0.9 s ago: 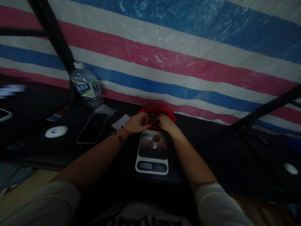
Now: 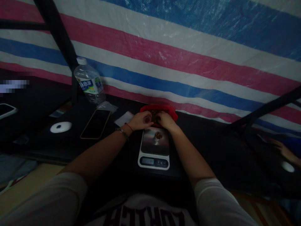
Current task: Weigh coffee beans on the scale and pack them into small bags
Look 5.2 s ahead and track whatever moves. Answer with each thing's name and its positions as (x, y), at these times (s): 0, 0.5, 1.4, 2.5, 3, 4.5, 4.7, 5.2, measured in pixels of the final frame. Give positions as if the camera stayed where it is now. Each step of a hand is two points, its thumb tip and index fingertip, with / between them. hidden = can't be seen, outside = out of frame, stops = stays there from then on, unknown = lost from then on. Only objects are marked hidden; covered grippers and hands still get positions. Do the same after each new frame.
small clear plastic cup: (158, 137) (158, 137) (158, 137) (158, 137) (158, 137) (162, 122) (157, 114) (150, 113)
right hand: (158, 119)/(155, 117) (159, 118)/(156, 117) (158, 137)/(154, 133) (163, 120)/(158, 117) (149, 121)/(148, 121) (161, 126)/(161, 117) (154, 119)/(155, 110) (152, 116)/(148, 107)

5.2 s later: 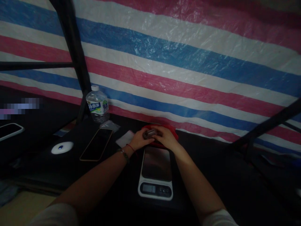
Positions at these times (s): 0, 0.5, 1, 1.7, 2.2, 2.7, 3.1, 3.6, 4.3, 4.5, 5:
small clear plastic cup: (151, 133) (158, 143) (156, 156) stops
small clear zip bag: (147, 135) (143, 131) (144, 134) (172, 135) (168, 134) (168, 135) (168, 136) (168, 135) (167, 133) stops
left hand: (154, 140)/(150, 135) (148, 131)/(147, 129) (144, 124)/(150, 126) (170, 141)/(173, 134) (169, 131)/(168, 127) (169, 132)/(167, 128) (170, 133)/(167, 132) (169, 129)/(165, 129) (167, 125)/(166, 127) (167, 124)/(164, 125) (166, 123)/(162, 124)
right hand: (153, 136)/(150, 127) (160, 146)/(156, 140) (162, 137)/(156, 131) (174, 131)/(174, 131) (173, 128)/(172, 129) (172, 128)/(171, 130) (171, 128)/(170, 130) (169, 128)/(169, 130) (170, 126)/(167, 127) (171, 126)/(170, 127) (173, 125)/(173, 126)

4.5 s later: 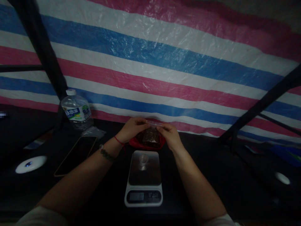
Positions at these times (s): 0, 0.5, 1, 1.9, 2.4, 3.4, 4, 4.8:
small clear zip bag: (151, 134) (151, 133) (151, 135) (152, 135) (170, 128) (180, 151) stops
small clear zip bag: hidden hidden hidden hidden (119, 145) (119, 142) (145, 139) (146, 137)
left hand: (151, 125)/(149, 127) (150, 125)/(147, 126) (151, 126)/(150, 128) (150, 128)/(150, 129) (143, 118)/(142, 116) (123, 140)/(117, 128) (147, 145)/(151, 131) (141, 142)/(142, 129)
right hand: (156, 127)/(156, 128) (159, 126)/(158, 127) (156, 128)/(156, 128) (157, 128)/(157, 130) (178, 118)/(177, 120) (184, 139)/(183, 135) (146, 138)/(143, 141) (147, 142)/(147, 132)

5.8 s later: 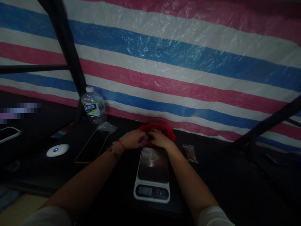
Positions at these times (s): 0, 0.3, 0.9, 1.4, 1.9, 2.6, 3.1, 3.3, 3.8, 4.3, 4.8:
small clear plastic cup: (151, 156) (151, 156) (151, 156) (150, 147) (150, 136) stops
small clear zip bag: (143, 139) (143, 138) (147, 153) (148, 147) (147, 136) stops
left hand: (144, 141)/(145, 140) (144, 140)/(143, 140) (150, 165)/(156, 151) (151, 154)/(153, 146) (150, 140)/(150, 132) (149, 142)/(149, 137) stops
right hand: (150, 142)/(145, 135) (151, 141)/(148, 137) (152, 143)/(150, 135) (154, 138)/(151, 137) (154, 141)/(153, 132) (155, 140)/(151, 136) (156, 134)/(152, 130) (153, 135)/(150, 132) (151, 136)/(149, 134) (158, 143)/(156, 140) (158, 142)/(155, 140)

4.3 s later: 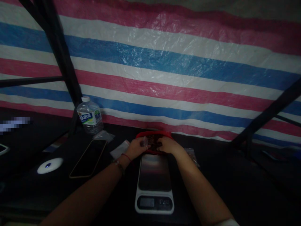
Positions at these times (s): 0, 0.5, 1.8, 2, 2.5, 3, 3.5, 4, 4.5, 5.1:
small clear plastic cup: (148, 143) (149, 143) (148, 143) (148, 143) (148, 143) (148, 140) (153, 139) (154, 162) stops
left hand: (149, 146)/(149, 141) (149, 147)/(148, 143) (150, 147)/(149, 142) (150, 146)/(149, 142) (149, 144)/(148, 137) (148, 142)/(147, 133) (147, 143)/(144, 132) (147, 148)/(143, 132) (148, 147)/(147, 133) (152, 149)/(148, 137)
right hand: (157, 148)/(156, 146) (157, 147)/(154, 146) (152, 138)/(147, 137) (152, 140)/(147, 138) (153, 137)/(149, 136) (151, 140)/(148, 130) (153, 142)/(149, 134) (152, 167)/(149, 151) (144, 142)/(141, 144) (156, 139)/(151, 140)

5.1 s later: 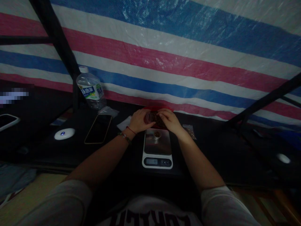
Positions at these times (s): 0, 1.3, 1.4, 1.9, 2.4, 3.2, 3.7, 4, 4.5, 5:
left hand: (155, 123)/(151, 113) (149, 117)/(148, 113) stops
right hand: (160, 115)/(155, 115) (157, 122)/(154, 122) (157, 122)/(154, 122) (158, 122)/(156, 121) (157, 134)/(154, 134) (163, 122)/(162, 120) (161, 120)/(159, 118) (164, 120)/(163, 119) (163, 122)/(162, 121) (157, 131)/(156, 132)

